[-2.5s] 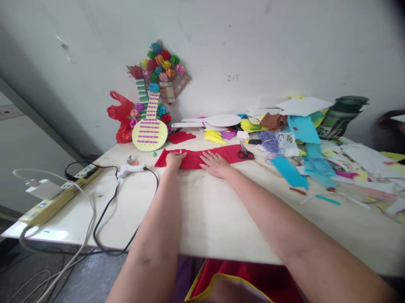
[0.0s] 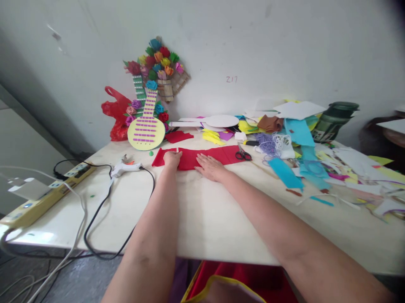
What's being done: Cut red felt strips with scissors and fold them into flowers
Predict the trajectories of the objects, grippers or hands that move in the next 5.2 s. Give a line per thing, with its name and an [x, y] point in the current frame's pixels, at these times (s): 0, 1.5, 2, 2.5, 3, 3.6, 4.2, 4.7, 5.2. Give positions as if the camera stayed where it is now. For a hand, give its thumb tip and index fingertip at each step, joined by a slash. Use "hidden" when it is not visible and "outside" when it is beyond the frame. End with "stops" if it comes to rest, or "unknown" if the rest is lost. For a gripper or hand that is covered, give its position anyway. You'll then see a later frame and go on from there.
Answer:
long red felt strip: [194, 158] [201, 154] [198, 158] [199, 158] [205, 153] [215, 151] [214, 151] [213, 151] [211, 155]
right hand: [195, 167]/[196, 158] [189, 168]/[188, 159] [205, 163]/[203, 156] [204, 163]/[202, 156] unknown

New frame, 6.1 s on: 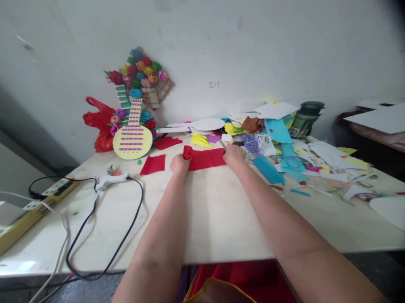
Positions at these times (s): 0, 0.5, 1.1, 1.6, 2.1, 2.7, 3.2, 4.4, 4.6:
long red felt strip: [204, 158] [199, 158] [208, 157] [200, 157] [199, 154] [198, 153] hidden [195, 149] [195, 149]
black-handled scissors: [225, 150] [212, 155] [236, 139] [209, 152] [211, 149] [210, 145] [214, 166] [200, 164] [200, 163]
right hand: [226, 154]/[228, 152] [213, 160]/[217, 154] [236, 144]/[239, 140] [211, 157]/[213, 151] [213, 155]/[214, 148] [209, 151]/[212, 145] [211, 163]/[212, 174] [196, 158]/[197, 168] [196, 158]/[197, 167]

